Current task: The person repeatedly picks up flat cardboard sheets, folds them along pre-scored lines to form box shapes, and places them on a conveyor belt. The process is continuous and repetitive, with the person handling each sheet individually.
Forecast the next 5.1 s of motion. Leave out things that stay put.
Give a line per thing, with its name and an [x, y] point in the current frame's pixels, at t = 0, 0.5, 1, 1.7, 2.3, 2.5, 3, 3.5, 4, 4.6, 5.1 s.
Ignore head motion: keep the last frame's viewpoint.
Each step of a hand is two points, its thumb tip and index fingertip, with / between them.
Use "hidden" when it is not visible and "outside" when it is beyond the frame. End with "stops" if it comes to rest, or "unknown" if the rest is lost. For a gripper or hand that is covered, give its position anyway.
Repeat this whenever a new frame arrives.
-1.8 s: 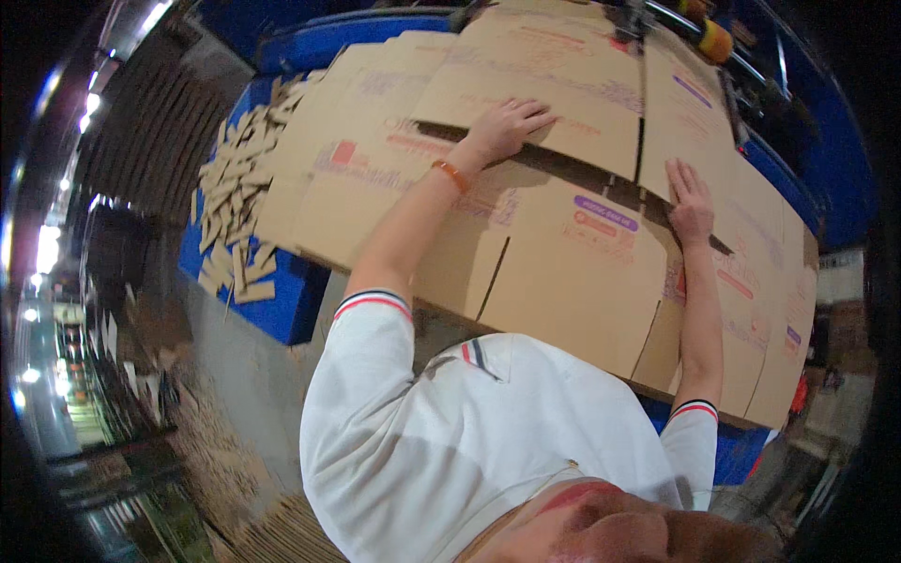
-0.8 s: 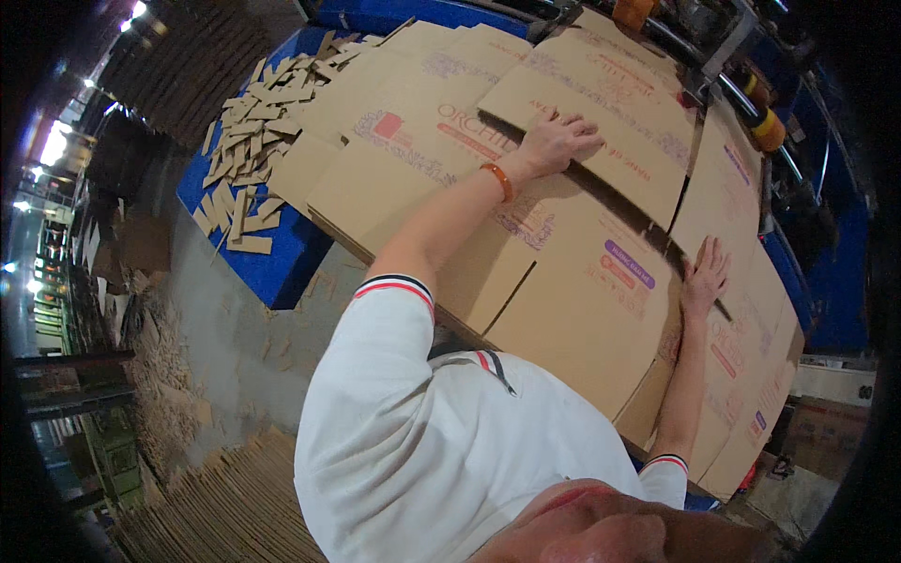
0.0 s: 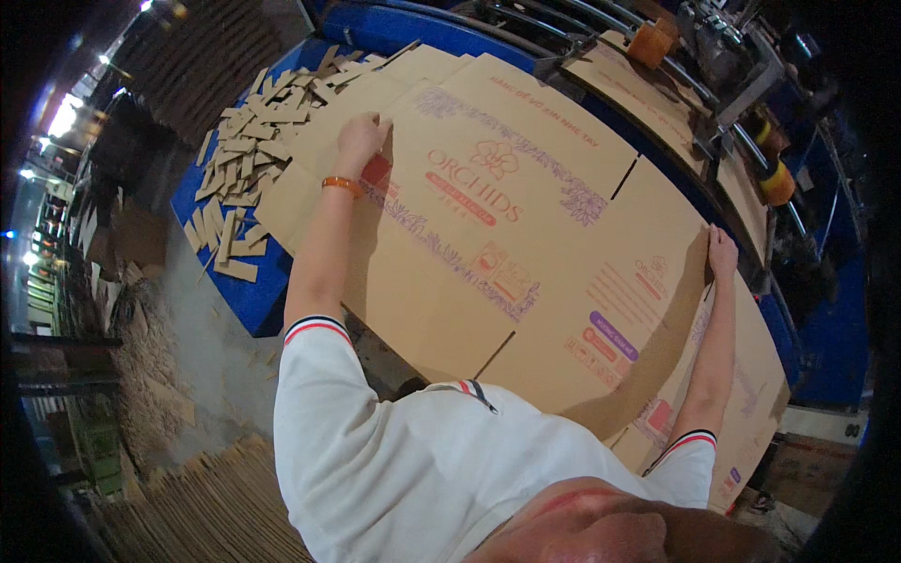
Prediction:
printed cardboard box blank: [563, 267] [535, 292] [605, 302] [600, 433] [661, 494] [690, 450] [688, 343] [722, 220] [722, 163] stops
printed cardboard box blank: hidden hidden [449, 364] [449, 364] [449, 364] [449, 364] [449, 364] [449, 364] [449, 364] [580, 314] [594, 328]
left hand: [389, 118]/[379, 122] [311, 22]/[338, 38] [255, 90]/[310, 51] [302, 191]/[294, 153] [383, 200]/[381, 183] [447, 250]/[466, 222] [496, 287]/[548, 294] [555, 179]/[585, 164] [367, 146]/[348, 149] [336, 93]/[320, 67] [352, 262]/[340, 212]

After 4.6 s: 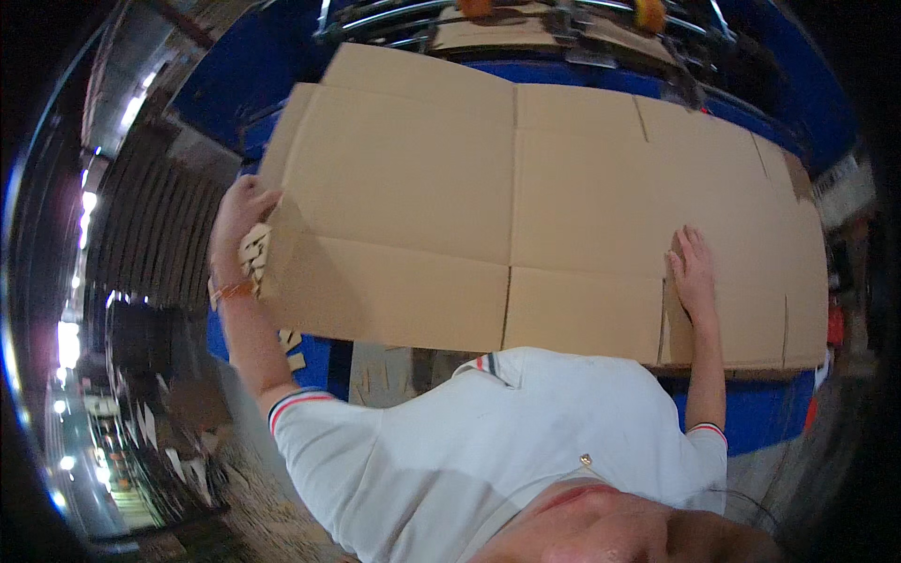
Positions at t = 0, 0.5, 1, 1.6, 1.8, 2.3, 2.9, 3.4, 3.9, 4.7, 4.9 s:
printed cardboard box blank: [528, 218] [559, 225] [578, 218] [579, 176] [573, 151] [533, 44] [533, 44] [533, 44] [533, 44] hidden hidden
small cardboard offcut strip: hidden hidden hidden hidden hidden hidden [364, 108] [276, 197] hidden hidden hidden
left hand: [273, 192]/[253, 183] [349, 293]/[326, 268] [316, 238]/[306, 231] [469, 268]/[506, 244] [477, 224]/[510, 200] [425, 157]/[413, 134] [371, 118]/[355, 121] [285, 198]/[275, 211] [323, 186]/[304, 192] [320, 263]/[300, 241] [295, 238]/[282, 231]
right hand: [675, 254]/[682, 232] [764, 362]/[772, 369] [780, 358]/[791, 352] [607, 301]/[622, 259] [611, 253]/[623, 216] [649, 198]/[662, 175] [675, 211]/[679, 195] [676, 209]/[680, 196] [667, 208]/[671, 193] [776, 382]/[770, 378] [757, 378]/[757, 372]

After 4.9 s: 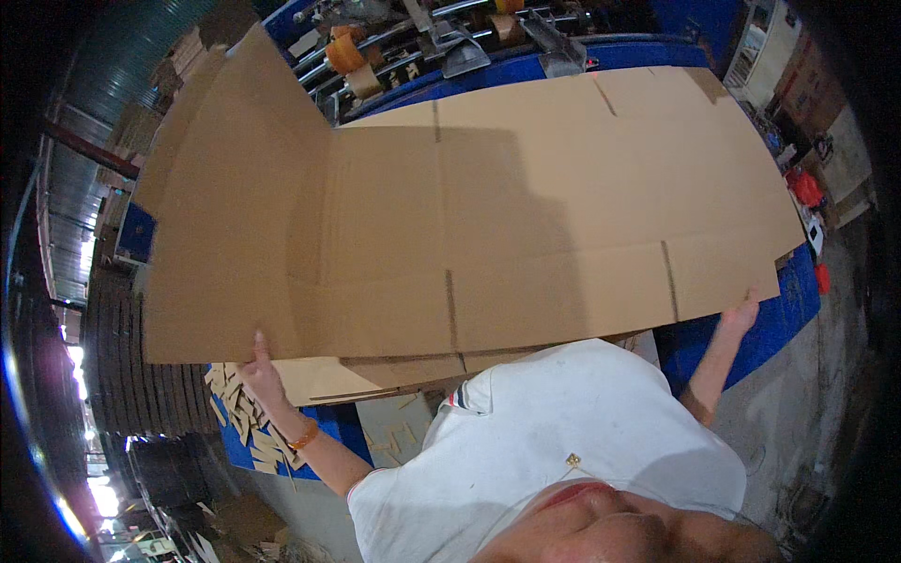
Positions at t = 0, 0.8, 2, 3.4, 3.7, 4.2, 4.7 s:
printed cardboard box blank: [472, 232] [498, 186] [498, 196] [507, 215] [488, 211] [475, 205] [469, 197]
left hand: [262, 335]/[250, 333] [424, 312]/[447, 273] [444, 310]/[471, 284] [466, 342]/[485, 314] [437, 343]/[459, 318] [461, 159]/[462, 158] [481, 92]/[478, 93]
right hand: [755, 283]/[753, 277] [595, 276]/[595, 235] [612, 240]/[600, 214] [637, 268]/[618, 241] [605, 286]/[599, 257] [550, 299]/[535, 280] [582, 105]/[588, 116]

